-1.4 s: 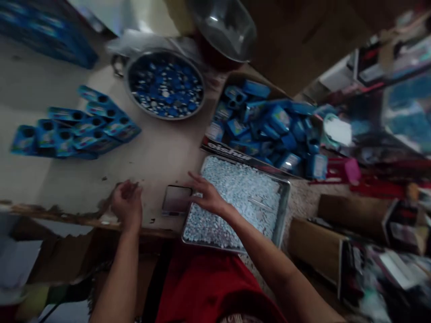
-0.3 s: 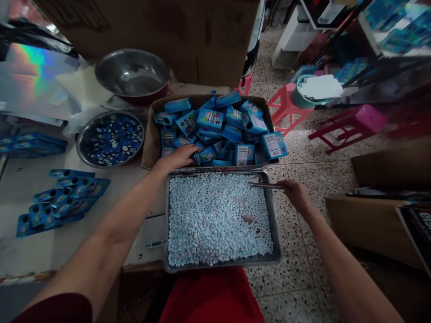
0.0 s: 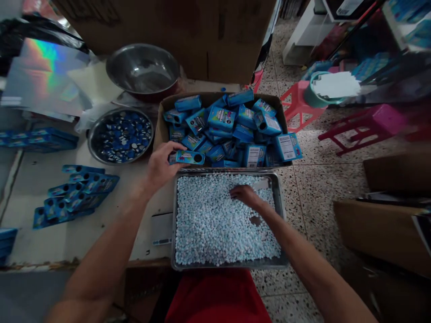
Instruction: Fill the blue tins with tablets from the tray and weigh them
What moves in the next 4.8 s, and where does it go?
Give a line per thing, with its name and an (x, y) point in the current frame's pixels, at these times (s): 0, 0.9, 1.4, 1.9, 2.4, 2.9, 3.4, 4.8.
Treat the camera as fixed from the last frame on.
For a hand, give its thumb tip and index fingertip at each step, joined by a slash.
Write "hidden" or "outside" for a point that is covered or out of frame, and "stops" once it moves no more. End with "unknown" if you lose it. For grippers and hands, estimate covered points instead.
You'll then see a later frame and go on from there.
long narrow metal scoop: (229, 193) (225, 209) (272, 225) (234, 232) (238, 240) (246, 243) (235, 214) (240, 220)
blue tin: (188, 158) (201, 204) (203, 204) (192, 219) (205, 220) (214, 216) (203, 226) (190, 224)
left hand: (187, 163)/(185, 151) (202, 207)/(203, 197) (205, 212)/(201, 200) (192, 226)/(188, 215) (206, 227)/(205, 214) (214, 223)/(211, 211) (207, 233)/(200, 220) (196, 231)/(188, 218)
right hand: (237, 193)/(232, 194) (243, 198)/(239, 199) (290, 222)/(285, 221) (244, 221)/(243, 219) (253, 214)/(250, 211) (269, 220)/(260, 214) (240, 206)/(239, 204) (253, 212)/(250, 211)

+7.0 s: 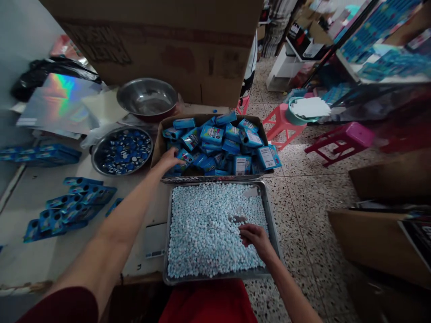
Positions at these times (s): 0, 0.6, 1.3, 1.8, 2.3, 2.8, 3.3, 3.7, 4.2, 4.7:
long narrow metal scoop: (236, 228) (224, 218) (230, 222) (223, 225) (220, 222) (218, 221) (241, 216) (217, 221) (212, 222) (222, 217)
blue tin: (184, 158) (194, 219) (203, 218) (186, 222) (195, 224) (197, 223) (185, 222) (180, 226) (190, 224) (185, 225)
left hand: (185, 163)/(180, 155) (191, 225)/(190, 215) (201, 225)/(199, 216) (191, 228)/(186, 217) (192, 232)/(197, 220) (196, 230)/(202, 217) (190, 230)/(187, 217) (178, 235)/(181, 222) (190, 233)/(195, 219) (189, 234)/(187, 221)
right hand: (240, 230)/(239, 230) (239, 218)/(239, 216) (249, 222)/(243, 221) (226, 223)/(225, 225) (236, 218)/(235, 216) (232, 216)/(230, 216) (249, 215)/(249, 215) (232, 220)/(232, 217) (228, 216)/(227, 214) (241, 218)/(238, 214)

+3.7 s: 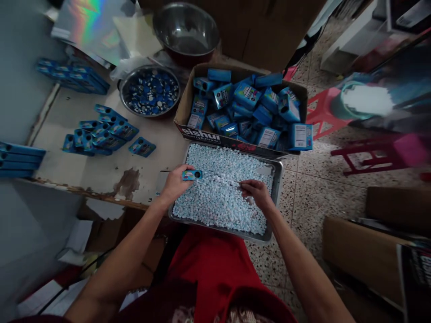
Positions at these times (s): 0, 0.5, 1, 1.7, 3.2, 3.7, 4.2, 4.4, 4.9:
long narrow metal scoop: (227, 182) (227, 176) (237, 175) (231, 184) (227, 182) (229, 169) (218, 167) (228, 169) (231, 174)
blue tin: (193, 175) (204, 175) (199, 175) (204, 177) (163, 136) stops
blue tin: (223, 96) (223, 96) (223, 96) (223, 96) (223, 92) (201, 160) (203, 169) (204, 167) (195, 174)
left hand: (190, 181)/(195, 171) (202, 183)/(208, 173) (200, 183)/(201, 172) (202, 183)/(205, 174) (226, 98)/(219, 93) (197, 161)/(201, 153) (199, 170)/(203, 164) (199, 171)/(202, 164) (194, 177)/(194, 168)
right hand: (242, 184)/(241, 184) (244, 175)/(243, 174) (257, 180)/(253, 177) (251, 186)/(250, 184) (236, 181)/(235, 183) (249, 171)/(247, 172) (231, 167)/(227, 168) (248, 172)/(244, 171) (241, 173)/(241, 173)

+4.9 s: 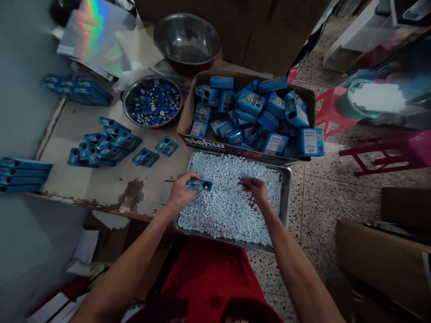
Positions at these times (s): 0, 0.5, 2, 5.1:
long narrow metal scoop: (238, 183) (228, 184) (237, 188) (239, 186)
blue tin: (200, 185) (202, 183) (207, 183) (125, 180)
right hand: (249, 181)/(248, 181) (247, 184)/(246, 183) (258, 189)/(255, 187) (242, 187)/(241, 189)

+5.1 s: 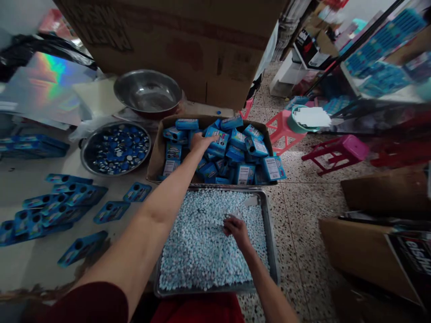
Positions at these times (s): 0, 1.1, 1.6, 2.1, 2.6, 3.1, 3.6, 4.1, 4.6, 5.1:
long narrow metal scoop: (221, 222) (208, 228) (222, 228) (228, 230) (223, 238) (219, 226) (219, 235) (215, 235) (212, 235) (218, 237)
blue tin: hidden (181, 218) (194, 234) (205, 231) (188, 232) (190, 236) (194, 241) (176, 255) (180, 249) (195, 243)
right hand: (224, 223)/(224, 224) (225, 227)/(225, 224) (233, 223)/(232, 224) (241, 232)/(234, 232) (227, 234)/(227, 235) (237, 222)/(236, 219) (235, 229)/(230, 228) unknown

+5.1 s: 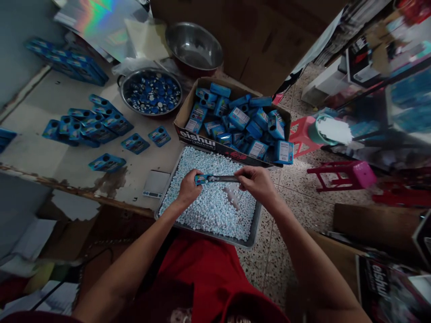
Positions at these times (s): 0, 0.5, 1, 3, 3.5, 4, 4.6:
long narrow metal scoop: (224, 179) (226, 183) (222, 184) (230, 176) (226, 175) (233, 179) (246, 190)
blue tin: (203, 179) (185, 179) (194, 183) (144, 152) stops
blue tin: (215, 128) (215, 128) (215, 128) (195, 135) (200, 170) (211, 184) (191, 175)
left hand: (197, 186)/(203, 176) (187, 186)/(187, 177) (188, 189)/(196, 180) (193, 128)/(191, 131) (195, 168)/(195, 169) (211, 187)/(218, 179) (196, 175)/(197, 167)
right hand: (238, 177)/(233, 177) (235, 184)/(235, 185) (239, 185)/(238, 185) (248, 185)/(247, 185) (240, 176)/(239, 176) (242, 175)/(240, 176) (256, 191)/(254, 192)

